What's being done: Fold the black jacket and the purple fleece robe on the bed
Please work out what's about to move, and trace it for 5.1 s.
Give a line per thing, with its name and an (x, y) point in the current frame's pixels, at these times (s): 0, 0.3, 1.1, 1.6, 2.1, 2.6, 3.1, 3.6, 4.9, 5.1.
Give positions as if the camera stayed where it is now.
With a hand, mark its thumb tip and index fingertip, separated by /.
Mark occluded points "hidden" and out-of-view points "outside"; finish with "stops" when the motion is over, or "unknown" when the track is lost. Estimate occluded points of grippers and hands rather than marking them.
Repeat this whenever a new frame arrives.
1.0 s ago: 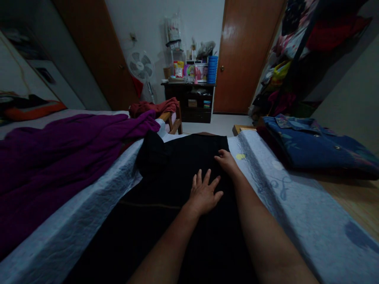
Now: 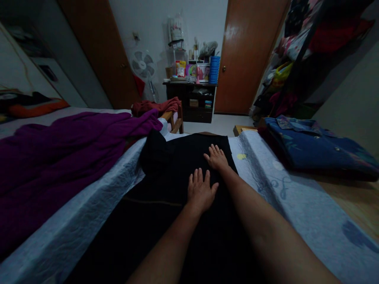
black jacket: (192, 205) (192, 204) (189, 209) (188, 216) (184, 219) (182, 221) (179, 221) (180, 213) (185, 210) (184, 211)
left hand: (216, 183)/(208, 171) (212, 182)/(207, 171) (214, 183)/(211, 172) (218, 185)/(210, 172) (219, 248)/(218, 218) (216, 248)/(217, 218) (203, 252)/(203, 223) (204, 258)/(205, 232) (207, 194)/(204, 175) (206, 203)/(207, 186)
right hand: (204, 155)/(210, 148) (207, 164)/(212, 155) (217, 206)/(219, 188) (233, 269)/(226, 235) (227, 269)/(223, 234) outside/(231, 257) (210, 218)/(209, 204) (202, 213)/(205, 195) (208, 168)/(201, 170) (201, 173)/(202, 168)

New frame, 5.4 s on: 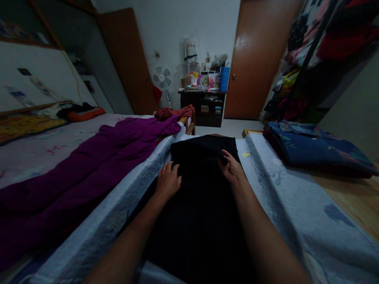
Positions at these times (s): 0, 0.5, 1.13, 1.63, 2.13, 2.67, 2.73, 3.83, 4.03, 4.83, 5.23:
black jacket: (200, 189) (201, 189) (211, 193) (218, 192) stops
left hand: (180, 176)/(179, 166) (157, 187)/(159, 183) (183, 189)/(183, 187) (199, 200)/(202, 197) (203, 200)/(202, 185) (203, 193)/(205, 179) (204, 193)/(205, 179) (208, 173)/(206, 162) (209, 173)/(205, 163) (209, 172)/(205, 162) (209, 172)/(202, 162)
right hand: (223, 157)/(225, 151) (230, 160)/(232, 157) (263, 145)/(260, 144) (276, 160)/(277, 162) unknown

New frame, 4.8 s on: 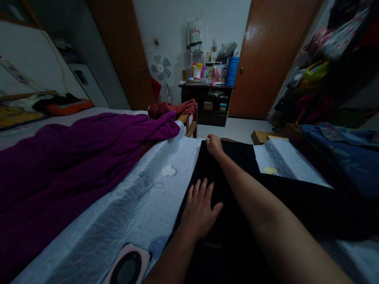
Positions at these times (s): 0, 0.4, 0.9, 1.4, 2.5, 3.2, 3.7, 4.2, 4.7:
right hand: (206, 140)/(205, 137) (196, 157)/(198, 150) (204, 162)/(208, 152) (241, 170)/(248, 170) (310, 210)/(310, 202) outside/(364, 239) (230, 192)/(231, 178) (240, 173)/(243, 170) (245, 175)/(246, 177)

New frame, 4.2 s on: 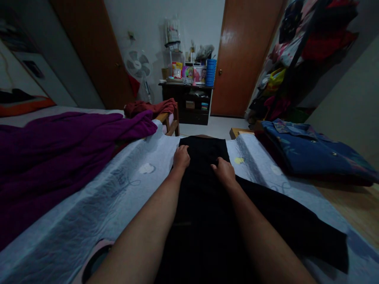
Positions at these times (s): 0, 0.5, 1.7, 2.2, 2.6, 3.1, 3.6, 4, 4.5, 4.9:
left hand: (186, 152)/(189, 146) (191, 152)/(191, 148) (203, 179)/(199, 166) (201, 193)/(208, 192) (202, 202)/(208, 198) (191, 183)/(190, 173) (197, 166)/(196, 159) (196, 156)/(192, 146) (189, 162)/(186, 154) (175, 200)/(175, 187)
right hand: (213, 164)/(216, 162) (217, 165)/(219, 168) (272, 194)/(274, 194) (289, 194)/(287, 194) (290, 191)/(287, 186) (207, 199)/(212, 184) (201, 194)/(203, 180) (201, 195)/(202, 181) (202, 194)/(203, 181) (201, 202)/(203, 187)

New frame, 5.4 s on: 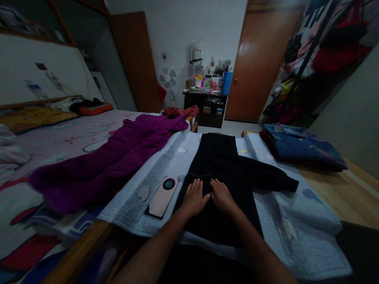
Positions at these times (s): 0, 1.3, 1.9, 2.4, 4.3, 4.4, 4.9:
left hand: (207, 194)/(202, 182) (205, 195)/(208, 185) (208, 200)/(209, 188) (210, 199)/(212, 190) (193, 173)/(196, 177) (195, 175)/(196, 179) (197, 178)/(194, 176)
right hand: (212, 193)/(209, 183) (212, 196)/(208, 190) (229, 197)/(227, 190) (211, 178)/(213, 173) (212, 171)/(213, 172) (213, 171)/(213, 171) (215, 175)/(215, 168)

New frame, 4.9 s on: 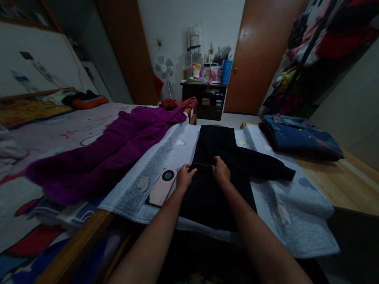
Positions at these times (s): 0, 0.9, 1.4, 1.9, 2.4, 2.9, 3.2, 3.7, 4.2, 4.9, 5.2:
left hand: (196, 170)/(192, 168) (207, 182)/(208, 171) (210, 186)/(209, 172) (210, 183)/(208, 173) (207, 180)/(208, 172) (205, 176)/(208, 172) (204, 187)/(210, 176) (202, 187)/(209, 186) (213, 189)/(212, 175) (204, 165)/(207, 163) (204, 154)/(204, 149)
right hand: (213, 166)/(213, 160) (210, 177)/(210, 166) (211, 201)/(211, 184) (220, 215)/(215, 193) (233, 196)/(228, 189) (222, 211)/(217, 205) (220, 199)/(216, 194) (219, 204)/(213, 192) (218, 221)/(212, 205) (212, 172)/(208, 163) (213, 171)/(209, 163)

